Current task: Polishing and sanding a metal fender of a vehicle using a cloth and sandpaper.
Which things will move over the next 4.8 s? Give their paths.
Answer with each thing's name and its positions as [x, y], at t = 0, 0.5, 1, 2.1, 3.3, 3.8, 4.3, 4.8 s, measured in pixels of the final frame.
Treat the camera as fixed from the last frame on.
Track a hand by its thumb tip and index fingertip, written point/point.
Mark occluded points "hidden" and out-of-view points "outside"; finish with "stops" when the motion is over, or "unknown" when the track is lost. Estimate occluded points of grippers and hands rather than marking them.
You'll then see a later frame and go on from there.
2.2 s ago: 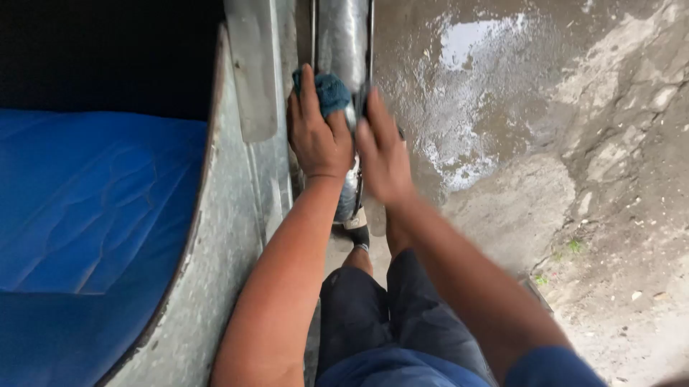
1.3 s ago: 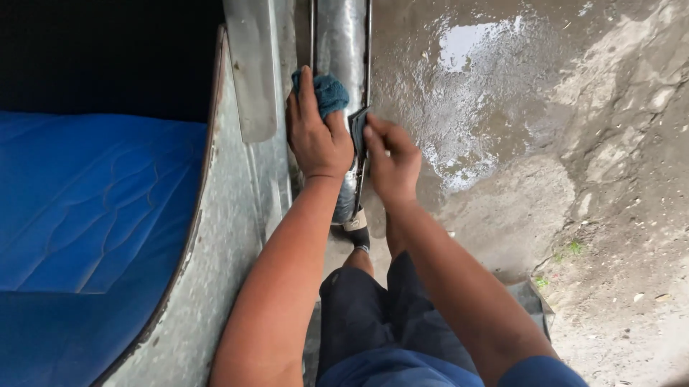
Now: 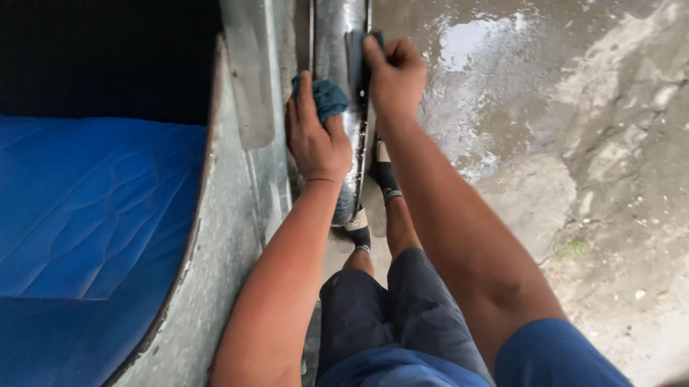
dark folded sandpaper: [364, 49] [367, 45] [364, 63] [362, 120] [377, 55] [366, 62] [369, 101] [365, 141]
right hand: [370, 41]/[379, 63] [370, 34]/[377, 57] [367, 53]/[380, 76] [366, 103]/[375, 117] [373, 68]/[378, 79] [369, 75]/[371, 70] [372, 126]/[371, 111] [368, 162]/[370, 141]

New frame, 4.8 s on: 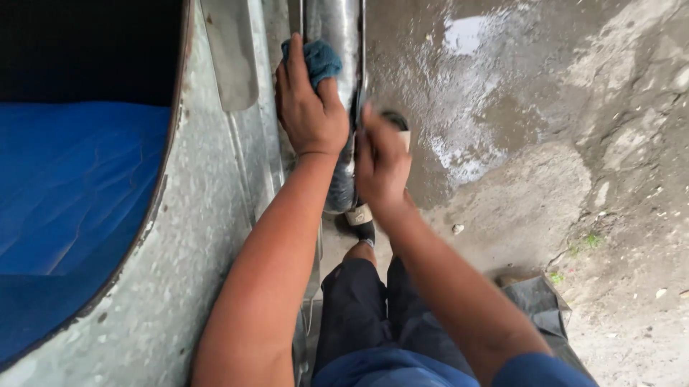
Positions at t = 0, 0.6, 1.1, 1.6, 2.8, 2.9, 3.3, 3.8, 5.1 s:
teal cloth: [318, 60] [316, 56] [343, 76] hidden [306, 100] [306, 100] [306, 104] [311, 100] [313, 96]
dark folded sandpaper: [361, 108] [358, 156] [449, 139] [468, 145] [344, 89] [347, 112] [349, 92] [349, 95] [347, 89]
left hand: [325, 73]/[294, 32] [326, 75]/[294, 33] [381, 124]/[386, 74] unknown
right hand: [364, 132]/[366, 107] [366, 179]/[366, 156] [455, 153]/[453, 135] [476, 156]/[476, 145] [353, 125]/[345, 98] [350, 142]/[345, 114] [352, 119]/[345, 87] [355, 126]/[350, 95] [361, 117]/[347, 86]

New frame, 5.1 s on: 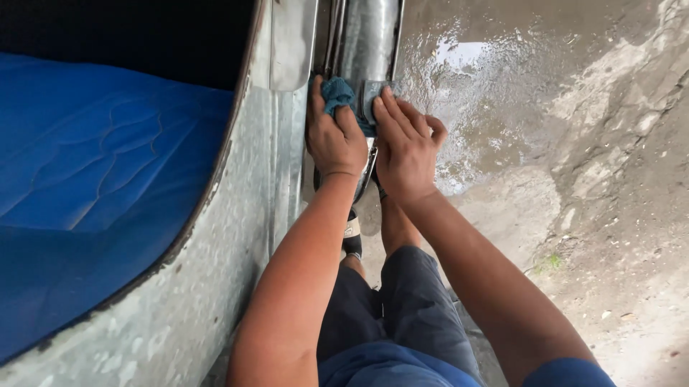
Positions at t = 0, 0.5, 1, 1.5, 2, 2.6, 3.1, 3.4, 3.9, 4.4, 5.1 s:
dark folded sandpaper: [377, 95] [376, 85] [379, 44] [382, 6] outside [377, 67] [378, 81] [382, 36] [361, 79] [361, 68] [369, 55]
right hand: [385, 122]/[377, 92] [386, 104]/[382, 74] [392, 74]/[385, 47] [391, 47]/[387, 20] [392, 35]/[389, 2] [384, 95]/[380, 59] [387, 100]/[380, 71] [390, 66]/[383, 32] [376, 97]/[368, 68] [382, 88]/[369, 59] [377, 72]/[370, 42]

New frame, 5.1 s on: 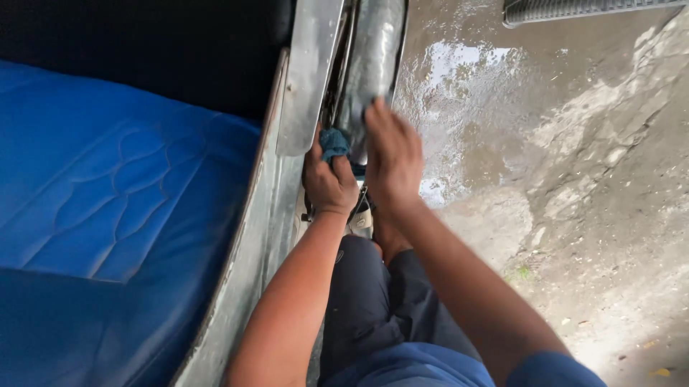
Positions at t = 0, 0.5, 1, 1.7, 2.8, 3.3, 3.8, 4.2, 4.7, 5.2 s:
dark folded sandpaper: [369, 110] [375, 110] [381, 84] [378, 116] [370, 128] [373, 122] [370, 114] [369, 103] [356, 132] [370, 125]
right hand: [376, 124]/[371, 99] [385, 125]/[383, 99] [387, 111]/[386, 84] [381, 135]/[382, 108] [379, 151]/[380, 126] [379, 143]/[376, 118] [377, 135]/[371, 111] [374, 119]/[369, 97] [368, 145]/[362, 122] [380, 137]/[376, 114]

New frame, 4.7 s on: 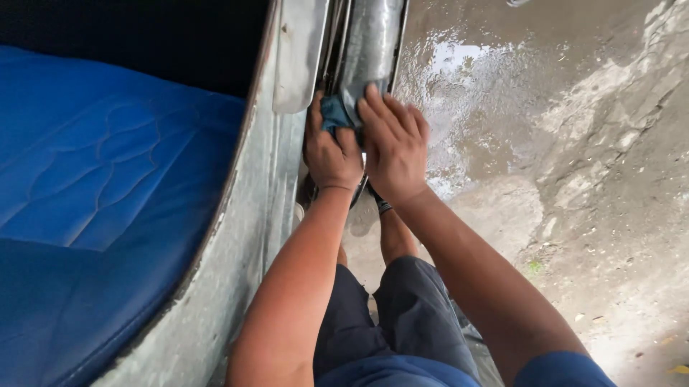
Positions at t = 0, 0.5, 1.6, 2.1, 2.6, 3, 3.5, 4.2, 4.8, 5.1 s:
teal cloth: [335, 113] [337, 112] [337, 112] [337, 100] [341, 112] [344, 121] [354, 127] [346, 129] [357, 125] [353, 130]
dark folded sandpaper: [361, 99] [375, 92] [381, 29] [383, 96] [486, 165] [443, 113] [356, 28] [344, 67] [348, 11] [334, 64]
left hand: [342, 121]/[317, 90] [342, 121]/[318, 91] [342, 120]/[317, 93] [380, 147]/[364, 94] unknown
right hand: [373, 113]/[367, 86] [386, 107]/[381, 79] [390, 71]/[387, 43] [411, 111]/[407, 88] [490, 179]/[487, 171] [454, 136]/[451, 112] [345, 83]/[360, 31] [341, 95]/[345, 77] [352, 56]/[352, 45] [351, 87]/[342, 71]

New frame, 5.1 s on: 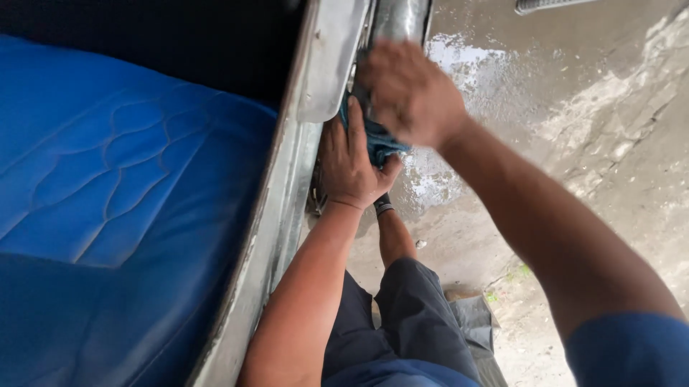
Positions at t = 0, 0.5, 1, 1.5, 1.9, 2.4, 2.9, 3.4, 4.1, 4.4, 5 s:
teal cloth: [377, 140] [382, 135] [373, 147] [373, 134] [363, 120] [370, 111] [378, 102] [347, 160] [368, 114] [377, 112] [375, 116]
dark folded sandpaper: [364, 71] [385, 6] [367, 85] [383, 91] [470, 148] [476, 183] [462, 172] [451, 130] [403, 95] [420, 34] [404, 108]
left hand: [404, 151]/[353, 100] [401, 150]/[353, 99] [402, 152]/[350, 98] [402, 157]/[356, 105] [404, 163]/[393, 111] unknown
right hand: [379, 96]/[371, 78] [389, 47]/[382, 28] [385, 93]/[377, 79] [385, 129]/[382, 105] [488, 152]/[481, 147] [499, 188]/[488, 182] [471, 188]/[480, 180] [454, 155]/[458, 128] [409, 123]/[407, 90] [425, 62]/[421, 31] [410, 127]/[408, 101]

